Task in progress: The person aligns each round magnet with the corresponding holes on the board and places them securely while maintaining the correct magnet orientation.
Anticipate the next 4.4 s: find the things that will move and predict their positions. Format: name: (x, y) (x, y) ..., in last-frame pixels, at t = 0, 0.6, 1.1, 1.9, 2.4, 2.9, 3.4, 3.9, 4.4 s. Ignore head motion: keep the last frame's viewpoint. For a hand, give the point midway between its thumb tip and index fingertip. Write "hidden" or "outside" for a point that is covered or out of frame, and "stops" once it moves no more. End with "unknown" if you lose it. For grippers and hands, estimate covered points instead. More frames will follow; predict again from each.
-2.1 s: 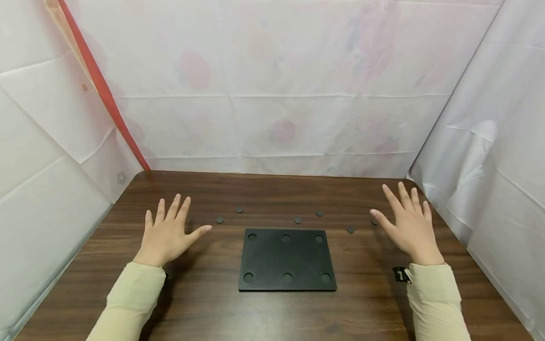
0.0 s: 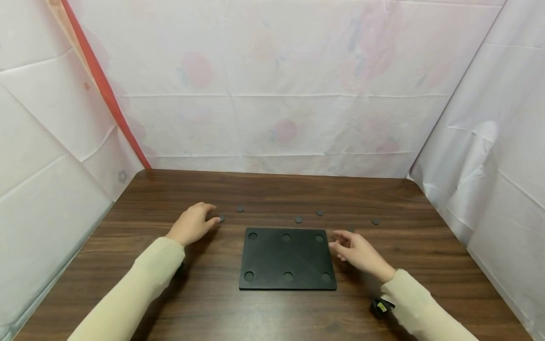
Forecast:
small dark round magnet: (221, 219) (221, 219) (221, 219) (222, 218) (222, 218) (222, 218) (223, 217) (231, 219) (244, 226)
left hand: (209, 215) (210, 219) (211, 219) (212, 219) (212, 220) (212, 220) (214, 217) (223, 221) (235, 228)

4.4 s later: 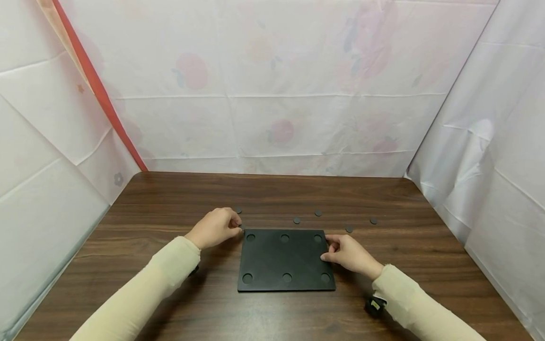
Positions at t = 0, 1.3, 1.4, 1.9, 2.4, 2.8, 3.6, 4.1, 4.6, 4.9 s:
small dark round magnet: (242, 227) (251, 235) stops
left hand: (233, 229) (243, 237) (242, 237) (243, 238) (243, 238) (243, 238) (239, 227) (233, 214) (232, 205) (232, 204)

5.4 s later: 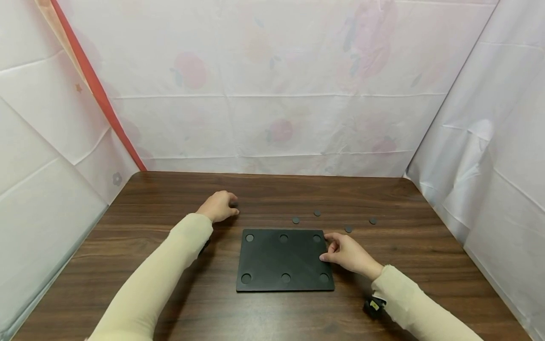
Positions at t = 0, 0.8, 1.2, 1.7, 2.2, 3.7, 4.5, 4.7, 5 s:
small dark round magnet: (236, 209) (236, 209) (237, 210) (239, 212) (238, 211) (246, 237) (247, 256) (248, 260) (249, 268)
left hand: (230, 206) (229, 211) (228, 212) (230, 213) (231, 212) (237, 240) (239, 259) (240, 263) (240, 271)

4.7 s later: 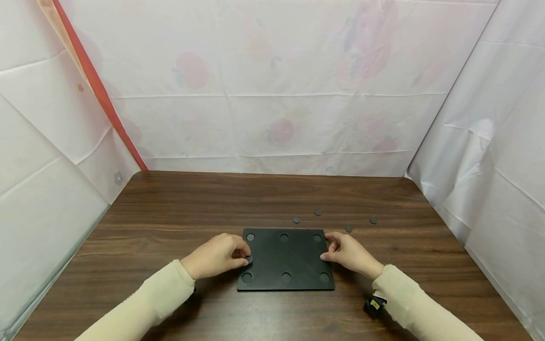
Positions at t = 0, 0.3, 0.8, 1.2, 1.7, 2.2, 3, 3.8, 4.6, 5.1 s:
small dark round magnet: (249, 260) (250, 267) (247, 276) stops
left hand: (241, 262) (241, 270) (239, 278) (239, 279) (241, 280) (241, 280) (242, 271) (246, 243) (240, 240) (239, 246)

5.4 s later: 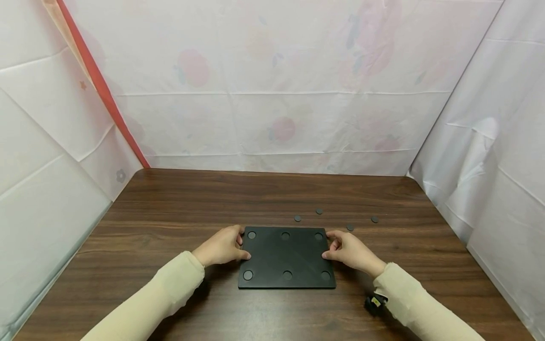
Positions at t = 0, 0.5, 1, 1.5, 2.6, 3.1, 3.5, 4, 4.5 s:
right hand: (318, 245) (321, 236) (339, 217) (359, 207) (369, 215) (371, 221) stops

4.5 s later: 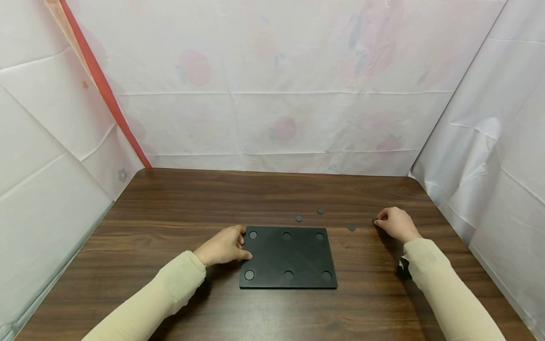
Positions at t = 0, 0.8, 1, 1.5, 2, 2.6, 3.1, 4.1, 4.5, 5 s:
small dark round magnet: (375, 220) (355, 213) (345, 213) (325, 217) (310, 221) (296, 228) (288, 233) stops
right hand: (371, 222) (350, 215) (341, 216) (321, 221) (305, 225) (290, 232) (282, 235) (278, 237) stops

